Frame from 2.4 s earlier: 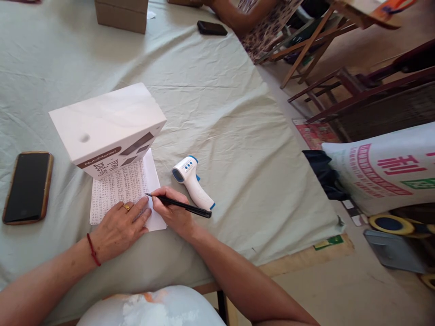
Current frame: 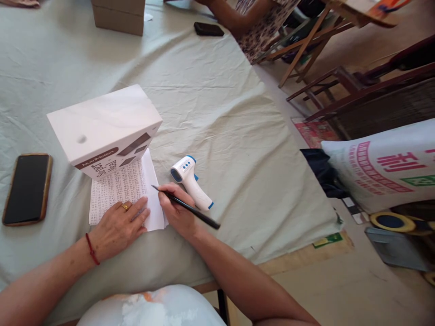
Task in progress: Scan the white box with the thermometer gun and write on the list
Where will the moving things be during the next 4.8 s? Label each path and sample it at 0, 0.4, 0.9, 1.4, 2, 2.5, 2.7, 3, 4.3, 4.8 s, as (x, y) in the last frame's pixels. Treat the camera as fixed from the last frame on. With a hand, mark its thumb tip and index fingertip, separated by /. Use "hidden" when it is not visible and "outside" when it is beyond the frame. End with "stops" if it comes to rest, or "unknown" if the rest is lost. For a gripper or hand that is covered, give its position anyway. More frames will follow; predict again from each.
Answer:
white Super Meal box: (106, 131) (106, 131) (105, 131) (114, 150) (114, 152) (116, 154) (115, 154) (115, 154) (111, 150) (109, 150)
white and blue thermometer gun: (190, 181) (190, 181) (190, 181) (190, 181) (172, 194) (147, 202) (148, 204) (147, 203) (180, 217) (178, 203)
black pen: (186, 206) (165, 209) (160, 232) stops
left hand: (144, 223)/(148, 212) (127, 206)/(126, 210) (107, 170)/(86, 154) (104, 177)/(88, 159) (105, 180)/(87, 158) (106, 181)/(87, 159) (106, 182)/(87, 159) (107, 182)/(87, 160) (109, 182)/(92, 161) (111, 183)/(95, 164)
right hand: (162, 192)/(156, 192) (161, 196)/(147, 184) (161, 198)/(145, 189) (168, 194)/(151, 186) (167, 202)/(159, 199) (142, 215)/(141, 212) (143, 215)/(141, 212) (142, 216)/(141, 212) (169, 215)/(170, 214) (168, 200)/(170, 203)

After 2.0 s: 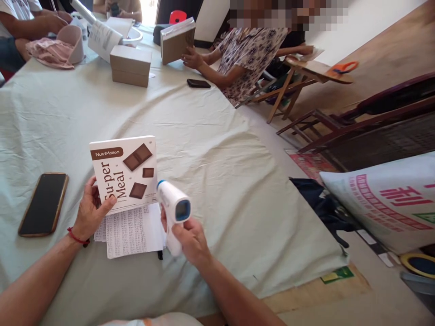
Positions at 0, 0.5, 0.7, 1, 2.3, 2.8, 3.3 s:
white and blue thermometer gun: (173, 213) (151, 218) (152, 220) (151, 219) (180, 234) (179, 223) (186, 196)
left hand: (115, 197)/(101, 177) (116, 198)/(101, 178) (116, 198)/(101, 178) (117, 199)/(101, 179) (119, 199)/(106, 180) (120, 199)/(108, 182) (122, 201)/(108, 184)
right hand: (169, 220)/(162, 218) (147, 230)/(145, 228) (148, 229)/(145, 228) (147, 230)/(145, 229) (170, 231)/(172, 232) (170, 219)/(172, 222) (182, 203)/(192, 196)

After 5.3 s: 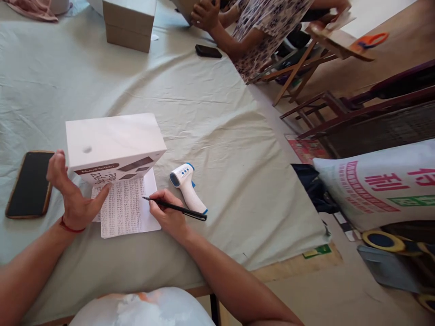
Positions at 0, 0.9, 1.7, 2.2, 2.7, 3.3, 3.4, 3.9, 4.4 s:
left hand: (111, 188)/(62, 160) (138, 216)/(140, 212) stops

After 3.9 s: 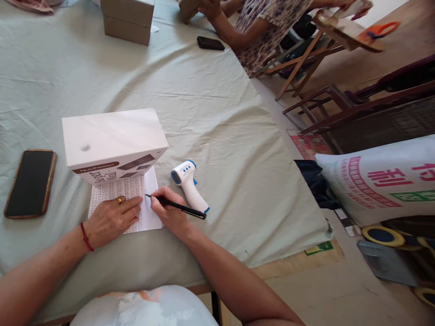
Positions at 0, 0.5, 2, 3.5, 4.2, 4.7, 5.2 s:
black pen: (176, 206) (176, 206) (177, 205) (177, 205) (178, 204) (173, 207) (153, 209)
left hand: (138, 213)/(139, 211) (138, 213)/(140, 210) (137, 214)/(139, 211) (138, 213)/(139, 211) (138, 213)/(139, 211) (136, 213)/(137, 212) (108, 180)/(90, 154)
right hand: (155, 198)/(155, 203) (155, 198)/(155, 203) (156, 198)/(155, 202) (155, 198)/(156, 203) (157, 197)/(157, 202) (166, 192)/(156, 184) (165, 193)/(149, 184)

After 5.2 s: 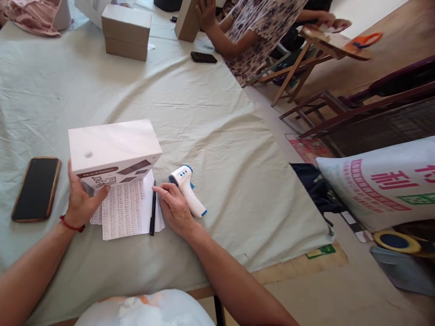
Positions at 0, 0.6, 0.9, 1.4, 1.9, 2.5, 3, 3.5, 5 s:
white Super Meal box: (114, 153) (124, 158) (122, 158) (121, 158) (120, 156) (114, 152) (102, 152) hidden (108, 152)
white and blue thermometer gun: (187, 189) (185, 183) (165, 199) (148, 200) (148, 199) (165, 204) (170, 203) (170, 204) (183, 185)
left hand: (110, 184)/(93, 161) (112, 184)/(93, 164) (113, 185)/(99, 168) (113, 185)/(105, 172) (117, 190)/(104, 169) (113, 187)/(95, 167) (105, 180)/(98, 172) unknown
right hand: (164, 197)/(148, 189) (182, 192)/(185, 187) (159, 207)/(154, 205) (143, 213)/(144, 212) (143, 213)/(145, 213) (158, 208)/(158, 208) (162, 203)/(162, 205) (162, 202)/(160, 204) (162, 204)/(151, 201)

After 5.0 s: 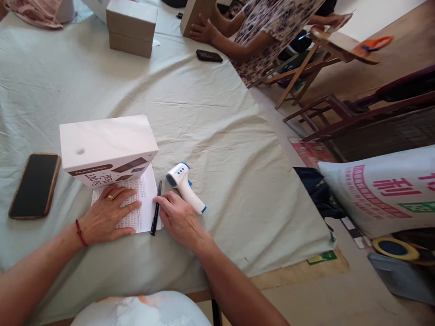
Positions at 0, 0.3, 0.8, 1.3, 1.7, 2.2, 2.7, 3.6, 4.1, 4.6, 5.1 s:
black pen: (156, 209) (151, 214) (186, 225) (175, 212) (172, 212) (173, 213) (174, 213) (174, 213) (178, 212) (177, 212) (162, 212)
left hand: (134, 227)/(140, 204) (134, 227)/(140, 205) (136, 226)/(144, 206) (138, 225)/(145, 207) (138, 226)/(145, 207) (137, 226)/(145, 207) (137, 225)/(145, 207) (137, 225)/(146, 206) (137, 224)/(146, 206) (137, 225)/(146, 206) (125, 217)/(124, 211)
right hand: (163, 204)/(152, 200) (165, 199)/(158, 200) (167, 212)/(166, 212) (153, 203)/(152, 205) (151, 203)/(150, 206) (151, 203)/(152, 207) (152, 203)/(153, 207) (153, 203)/(154, 207) (156, 202)/(157, 205) (156, 202)/(156, 206) (164, 196)/(150, 189)

